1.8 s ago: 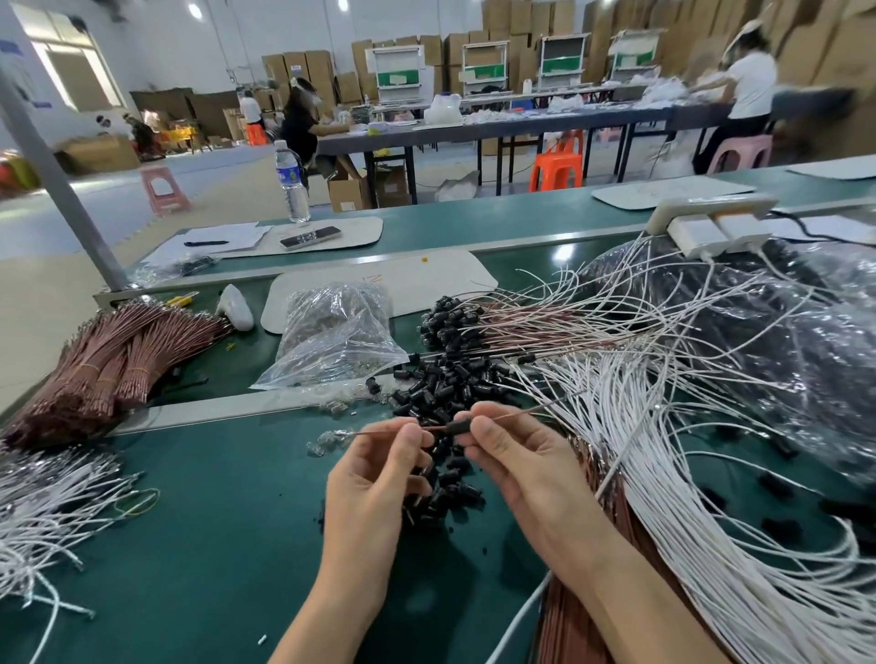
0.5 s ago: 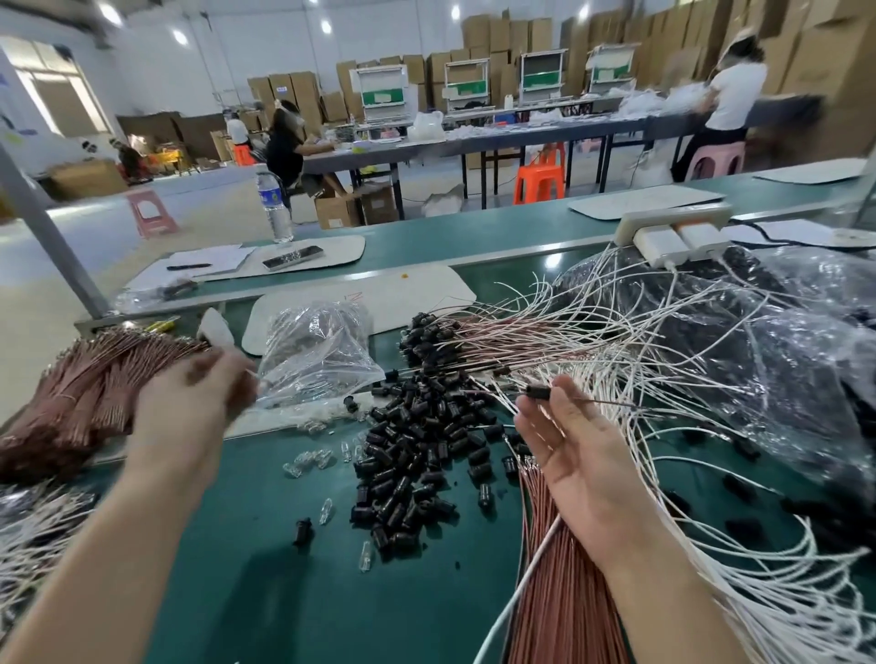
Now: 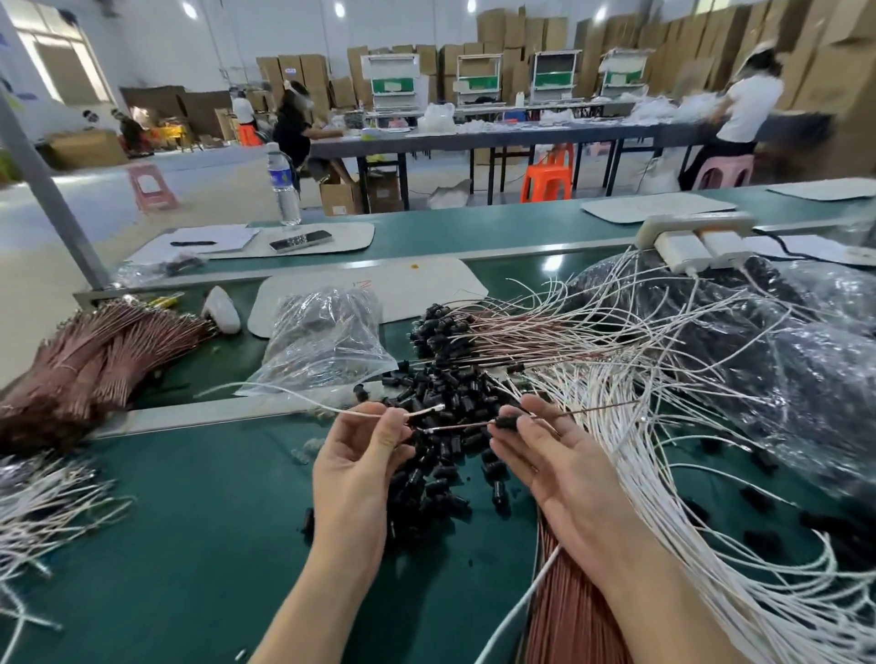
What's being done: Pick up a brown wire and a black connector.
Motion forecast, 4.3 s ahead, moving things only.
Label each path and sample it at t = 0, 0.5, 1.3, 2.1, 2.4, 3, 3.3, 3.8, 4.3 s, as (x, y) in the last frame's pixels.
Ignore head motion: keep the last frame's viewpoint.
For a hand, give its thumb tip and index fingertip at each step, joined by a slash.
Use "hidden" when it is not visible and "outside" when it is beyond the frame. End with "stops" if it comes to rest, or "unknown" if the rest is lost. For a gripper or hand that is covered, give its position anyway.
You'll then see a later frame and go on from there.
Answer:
black connector: (506, 423) (489, 430) (493, 436) (573, 401) (528, 412) (504, 427) (492, 431) (476, 437) (452, 448)
brown wire: (534, 418) (527, 427) (516, 429) (602, 405) (574, 412) (552, 418) (534, 423) (536, 427) (533, 430)
white wire: (312, 401) (289, 412) (319, 459) (345, 444) (292, 488) (298, 491) (297, 491) (302, 491) (316, 486)
left hand: (398, 413)/(389, 408) (433, 424)/(424, 427) (222, 511)/(268, 473) (471, 418)/(473, 412) (419, 441)/(421, 441) (446, 458)/(445, 457) (447, 456)/(445, 456) (437, 448)/(443, 454) (453, 456)/(459, 435)
right hand: (522, 424)/(512, 400) (503, 423)/(489, 414) (504, 427)/(482, 413) (588, 395)/(577, 384) (544, 409)/(528, 395) (517, 418)/(501, 406) (508, 423)/(493, 410) (491, 428)/(482, 422) (477, 432)/(468, 426)

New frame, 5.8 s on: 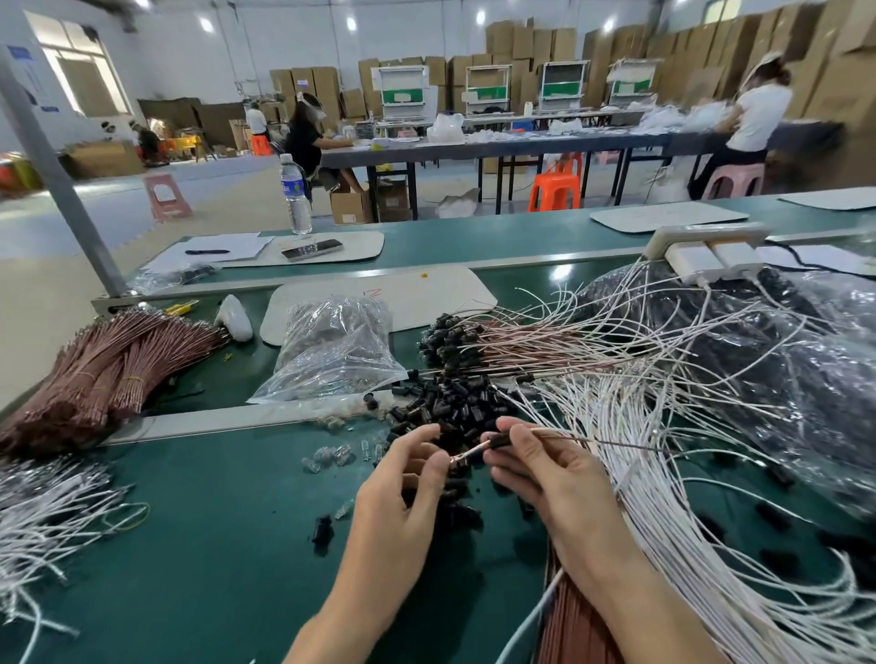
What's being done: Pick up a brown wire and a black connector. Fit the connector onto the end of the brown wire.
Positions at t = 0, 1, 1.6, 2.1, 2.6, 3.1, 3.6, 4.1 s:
black connector: (501, 440) (488, 449) (496, 449) (497, 447) (500, 447) (505, 448) (500, 444) (482, 443)
brown wire: (561, 437) (557, 423) (562, 440) (560, 441) (563, 435) (564, 432) (563, 434) (585, 421)
white wire: (476, 449) (516, 429) (528, 440) (530, 440) (533, 436) (536, 432) (534, 431) (565, 425)
left hand: (444, 460)/(447, 431) (456, 467)/(464, 474) (457, 470)/(460, 471) (439, 459)/(447, 466) (447, 461)/(449, 486) (446, 460)/(456, 480) (450, 468)/(458, 468) (438, 462)/(451, 472)
right hand: (513, 427)/(494, 418) (499, 440)/(480, 425) (471, 459)/(472, 440) (474, 456)/(476, 433) (475, 457)/(477, 432) (474, 460)/(479, 439) (479, 453)/(479, 424) (540, 420)/(520, 399)

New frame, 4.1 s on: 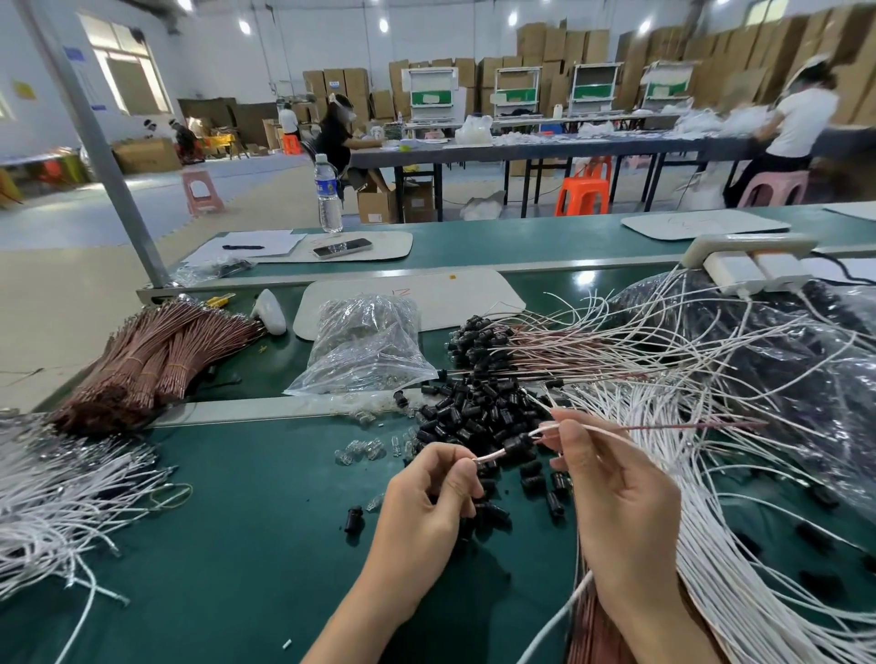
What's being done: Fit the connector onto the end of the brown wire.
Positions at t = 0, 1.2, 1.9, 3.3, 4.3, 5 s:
black connector: (517, 445) (522, 460) (518, 463) (541, 460) stops
brown wire: (623, 429) (593, 464) (589, 457) (599, 457) stops
white wire: (602, 431) (579, 445) (571, 445) (583, 449) stops
small clear plastic insert: hidden hidden hidden (479, 447) (501, 463) (503, 467)
left hand: (472, 461)/(484, 471) (488, 471)/(499, 474) (480, 467)/(493, 484) (476, 441)/(479, 437) (495, 471)/(500, 462) (495, 473)/(503, 462)
right hand: (579, 425)/(558, 403) (498, 466)/(500, 454) (493, 467)/(497, 451) (517, 468)/(520, 446) (519, 467)/(526, 451) (518, 467)/(523, 455)

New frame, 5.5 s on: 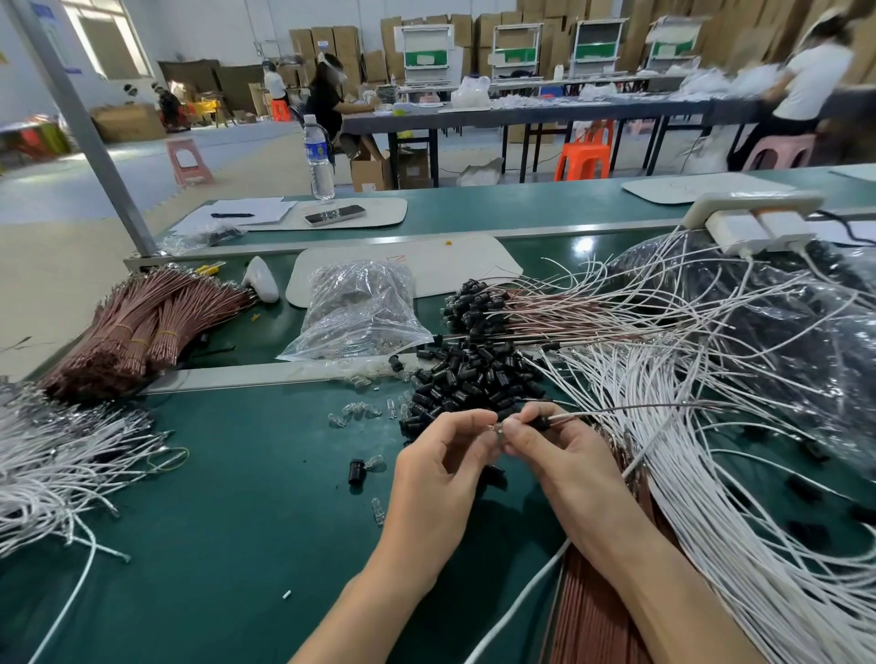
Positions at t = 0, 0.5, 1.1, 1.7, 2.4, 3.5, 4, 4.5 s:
black connector: (538, 423) (528, 422) (497, 424) (493, 424) (497, 434) (460, 435) (446, 426) (443, 433)
brown wire: (595, 411) (591, 410) (587, 416) (592, 411) (586, 415) (580, 419) (572, 424) (571, 421)
white wire: (578, 413) (572, 411) (563, 406) (565, 406) (565, 416) (575, 433) (569, 442) (567, 439)
left hand: (489, 436)/(495, 420) (494, 444)/(493, 430) (482, 437)/(493, 421) (483, 437)/(491, 421) (487, 447)/(495, 429) (482, 430)/(486, 436) (466, 411)/(456, 442) (459, 421)/(451, 460)
right hand: (504, 421)/(510, 417) (510, 423)/(500, 406) (511, 420)/(500, 402) (503, 427)/(489, 410) (500, 432)/(489, 414) (509, 418)/(496, 425) (498, 424)/(487, 432) (501, 423)/(487, 432)

